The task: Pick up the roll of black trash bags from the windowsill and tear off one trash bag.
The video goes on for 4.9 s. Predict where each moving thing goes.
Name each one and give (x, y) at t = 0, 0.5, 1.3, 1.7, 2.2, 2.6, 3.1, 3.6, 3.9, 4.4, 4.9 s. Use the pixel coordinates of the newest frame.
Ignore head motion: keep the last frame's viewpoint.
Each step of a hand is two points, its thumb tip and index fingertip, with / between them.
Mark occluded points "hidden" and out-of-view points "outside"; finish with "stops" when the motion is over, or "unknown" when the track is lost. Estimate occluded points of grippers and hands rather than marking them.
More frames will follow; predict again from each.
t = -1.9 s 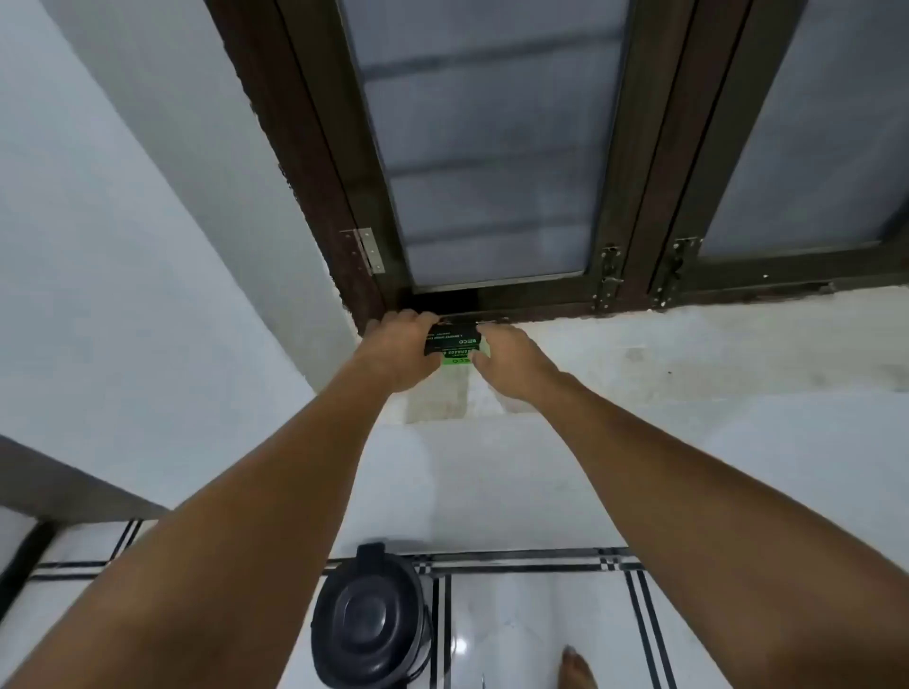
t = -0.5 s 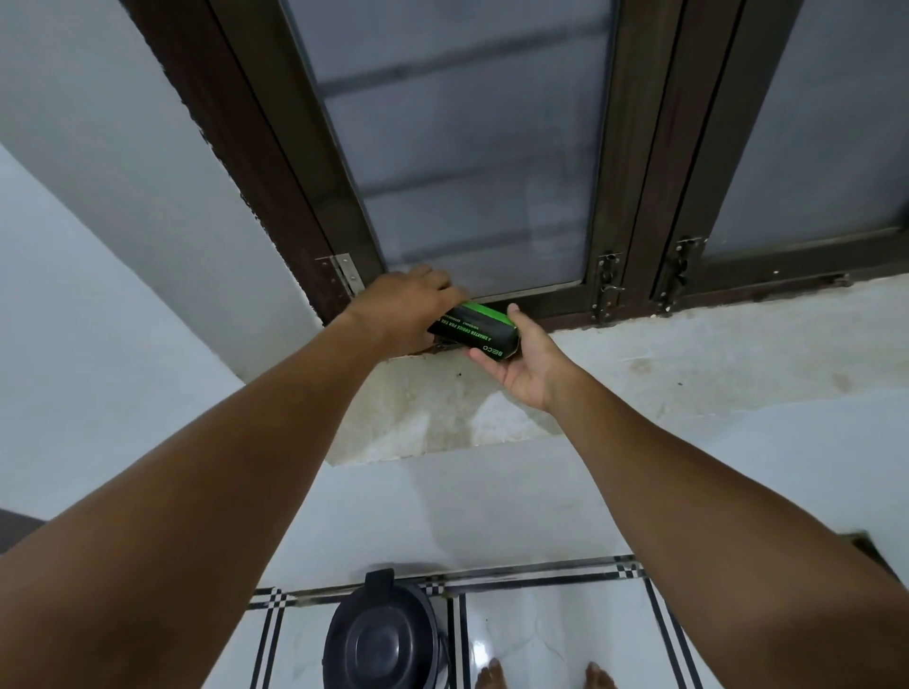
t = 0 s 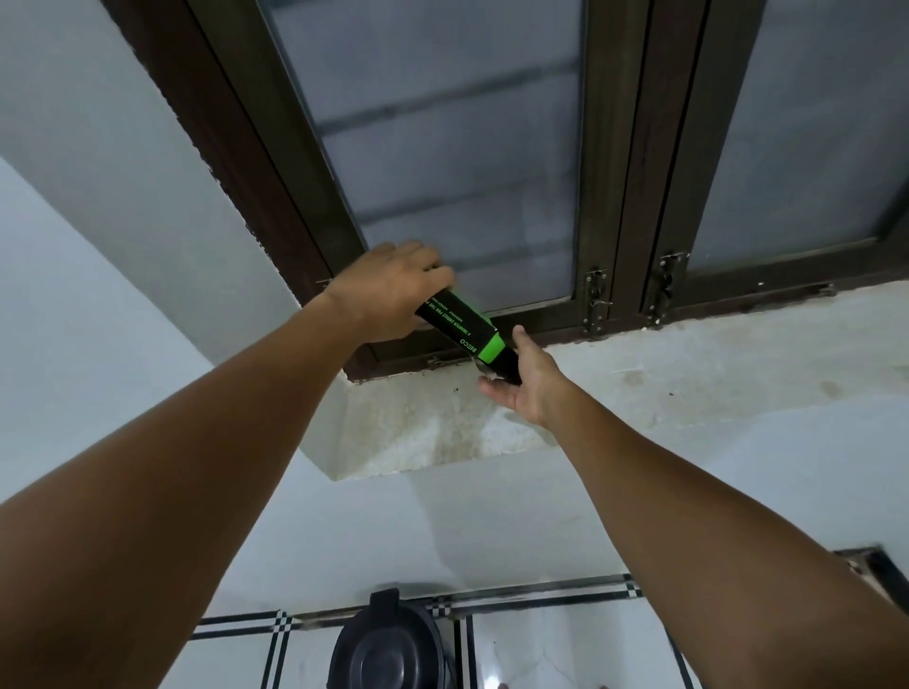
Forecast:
green and black box: (457, 321) (422, 372) (395, 388) stops
roll of black trash bags: (507, 367) (527, 345) (431, 341) (417, 348) (407, 359) (394, 366) (402, 370) (407, 383) (418, 379) (403, 380) (400, 380)
black trash bag: hidden hidden hidden (460, 342) (461, 364) (463, 360) (457, 358) (467, 379) (467, 359) stops
left hand: (430, 315)/(449, 281) (398, 387)/(427, 346) (437, 330)/(448, 339) (441, 335)/(444, 338) (429, 347)/(431, 336) (418, 345)/(414, 326) (417, 338)/(419, 318) (430, 346)/(429, 322) (431, 355)/(426, 324) (417, 359)/(412, 327) (415, 350)/(410, 323)
right hand: (512, 330)/(495, 355) (558, 316)/(557, 342) (439, 347)/(450, 341) (481, 341)/(480, 330) (451, 346)/(465, 346) (487, 317)/(484, 322) (482, 331)/(494, 321) (441, 362)/(463, 356) (474, 339)/(483, 332) (501, 331)/(480, 315) (481, 300)/(496, 316)

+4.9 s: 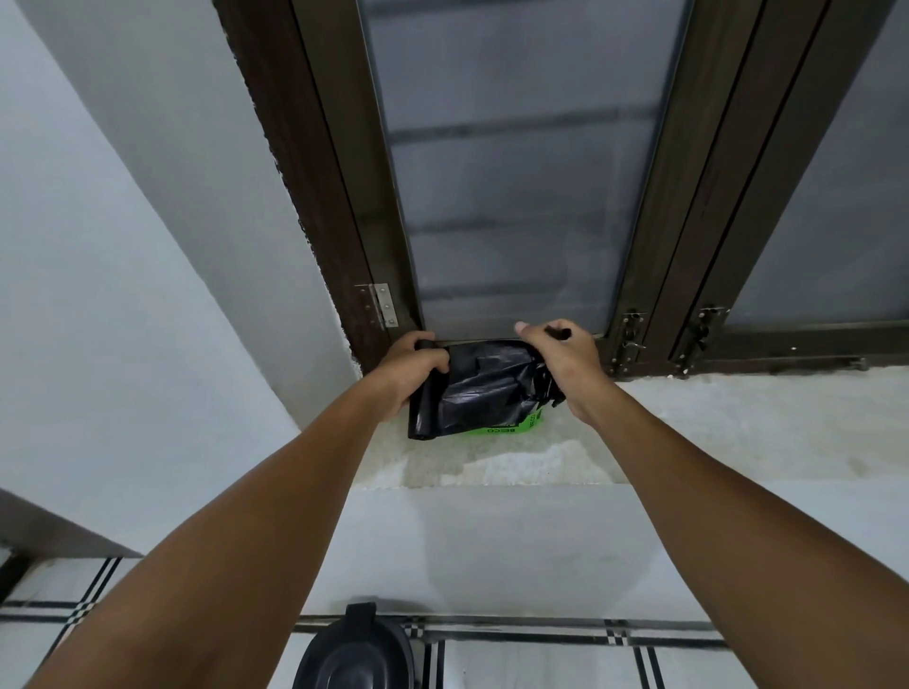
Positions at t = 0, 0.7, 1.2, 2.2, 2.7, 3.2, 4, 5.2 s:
roll of black trash bags: (423, 395) (442, 391) (443, 396) (460, 367) (454, 365) (467, 364) (465, 361) (502, 372)
black trash bag: (493, 384) (501, 395) (501, 404) (492, 374) (506, 392) (496, 380) (517, 348) (630, 376)
left hand: (445, 367)/(440, 338) (482, 364)/(452, 341) (485, 346)/(480, 365) (448, 315)/(477, 340) (474, 312)/(469, 339) (455, 306)/(498, 342) (434, 321)/(467, 330) (490, 338)/(483, 349)
right hand: (519, 326)/(530, 344) (501, 367)/(510, 371) (493, 375)/(489, 383) (500, 345)/(486, 340) (467, 362)/(472, 380) (481, 334)/(461, 345) (538, 295)/(522, 330) (524, 327)/(523, 348)

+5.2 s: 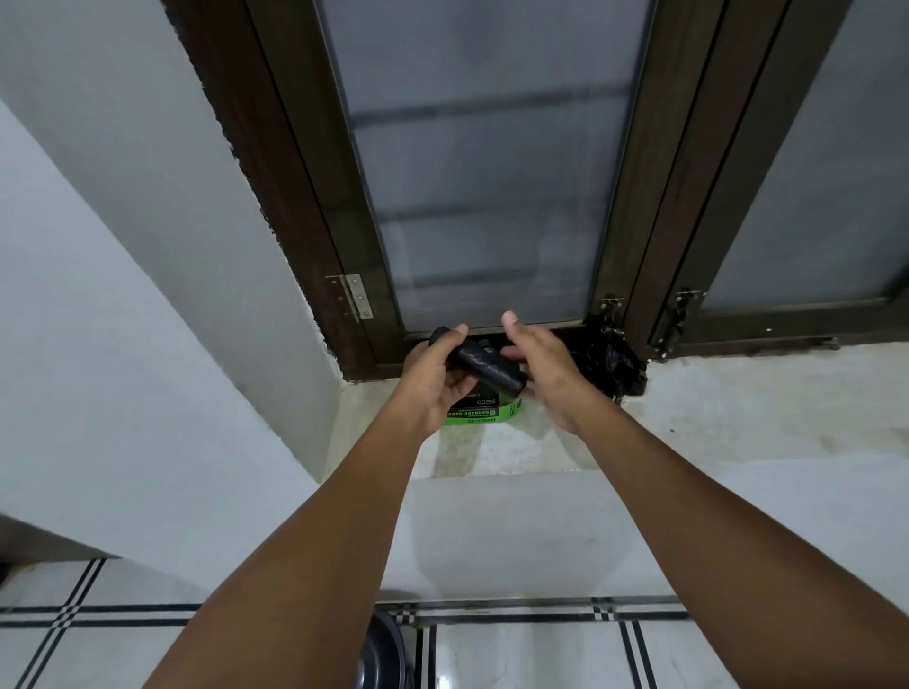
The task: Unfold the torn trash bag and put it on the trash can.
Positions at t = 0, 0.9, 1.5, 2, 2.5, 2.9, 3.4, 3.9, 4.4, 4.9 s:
green and black box: (477, 408) (463, 403) (461, 373) (457, 361) (455, 361) (453, 361) (454, 362) (450, 387) (447, 392) (434, 400)
roll of black trash bags: (480, 362) (524, 374) (521, 368) hidden hidden hidden hidden hidden hidden hidden
black trash bag: (605, 359) (605, 359) (605, 359) (605, 359) (605, 359) (605, 359) (605, 359) (605, 359) (605, 359) (558, 374)
left hand: (467, 328)/(461, 339) (434, 417)/(435, 388) (437, 396)/(438, 359) (453, 399)/(438, 365) (452, 396)/(422, 359) (446, 394)/(418, 347) (454, 390)/(421, 355) (445, 400)/(414, 363) (428, 390)/(405, 367) (501, 370)/(498, 362)
right hand: (500, 316)/(501, 337) (539, 359)/(540, 360) (515, 349)/(508, 345) (516, 315)/(494, 332) (485, 349)/(498, 336) (483, 357)/(487, 334) (515, 349)/(492, 346) (490, 383)/(486, 395) (489, 397)/(468, 392) (575, 369)/(584, 349)

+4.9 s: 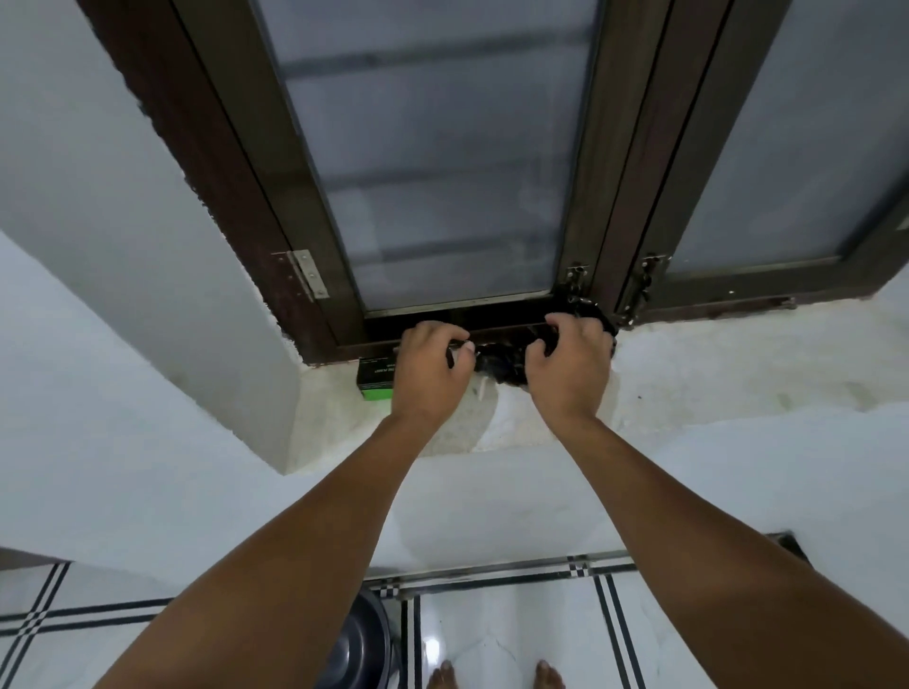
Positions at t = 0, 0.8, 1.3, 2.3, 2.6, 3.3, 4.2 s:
black trash bag: (520, 349) (595, 384) (472, 607) hidden hidden hidden outside
left hand: (466, 346)/(463, 338) (545, 343)/(552, 350) (463, 435)/(470, 446) outside outside outside outside
right hand: (542, 341)/(550, 320) (569, 370)/(578, 359) (490, 443)/(502, 469) outside outside outside outside

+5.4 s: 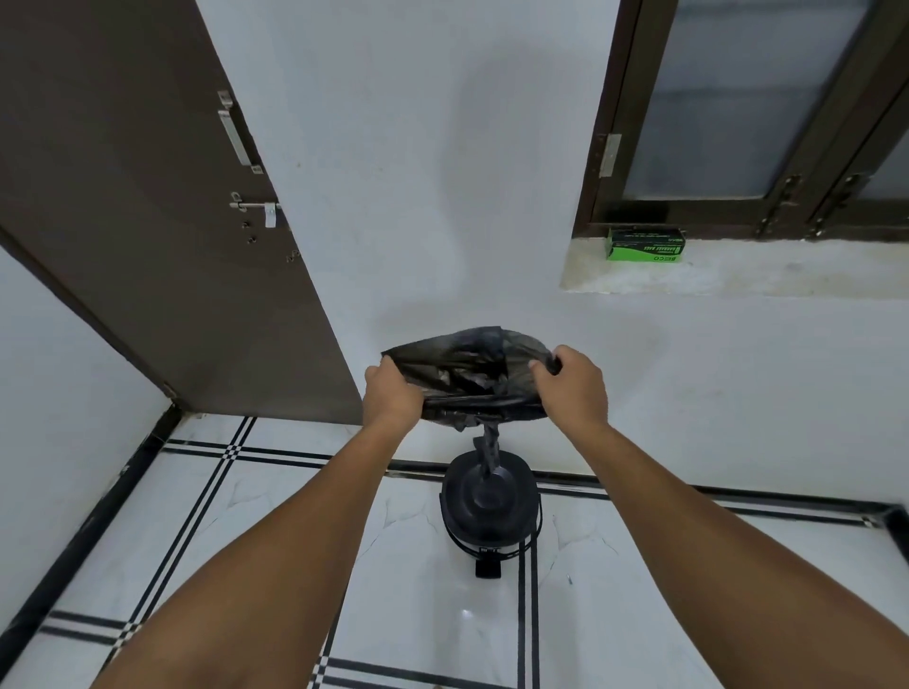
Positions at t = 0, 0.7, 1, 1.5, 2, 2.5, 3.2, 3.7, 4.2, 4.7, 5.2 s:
black trash bag: (473, 378) (492, 401) (483, 432) (448, 424) (475, 429) (481, 493) (485, 533) (486, 518) (486, 501) (483, 495) (485, 488)
left hand: (401, 387)/(402, 374) (431, 409)/(426, 377) (460, 429)/(455, 432) (397, 406)/(404, 421) (428, 418)/(432, 424) (456, 487)/(453, 499) (443, 545)/(436, 514) (423, 509)/(422, 510) (434, 487)/(430, 488) (433, 474)/(433, 478) (447, 469)/(449, 463)
right hand: (535, 360)/(552, 381) (567, 371)/(548, 356) (491, 363)/(504, 384) (475, 431)/(489, 429) (509, 425)/(519, 433) (513, 460)/(515, 471) (546, 543)/(545, 530) (555, 518)/(550, 511) (528, 473)/(533, 467) (509, 475)/(518, 462) (509, 471)/(518, 453)

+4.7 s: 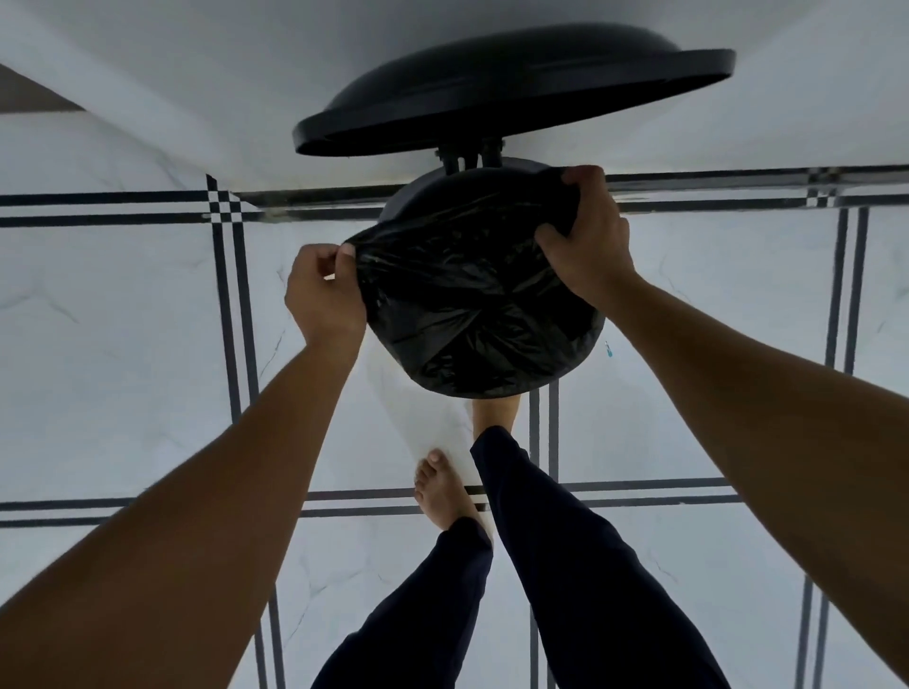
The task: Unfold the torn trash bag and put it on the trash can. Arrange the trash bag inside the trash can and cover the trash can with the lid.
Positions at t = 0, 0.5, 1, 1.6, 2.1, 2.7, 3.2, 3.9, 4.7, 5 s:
black trash bag: (479, 286) (483, 275) (480, 263) (479, 263) (476, 267) (467, 264) (471, 263) (470, 258) (460, 264) (463, 263)
left hand: (339, 249)/(345, 258) (372, 240)/(376, 218) (482, 290)/(476, 277) (494, 279)/(496, 272) (512, 280)/(489, 252) (440, 412)/(429, 395) (416, 407)/(404, 402) (444, 455)/(432, 452) (446, 440)/(435, 433) (436, 418)/(424, 414)
right hand: (545, 229)/(565, 184) (543, 217)/(567, 157) (504, 257)/(513, 196) (523, 241)/(522, 185) (519, 242)/(525, 184) (506, 248)/(521, 182) (506, 249)/(522, 182) (533, 238)/(539, 176) (532, 244)/(558, 181) (534, 244)/(555, 184)

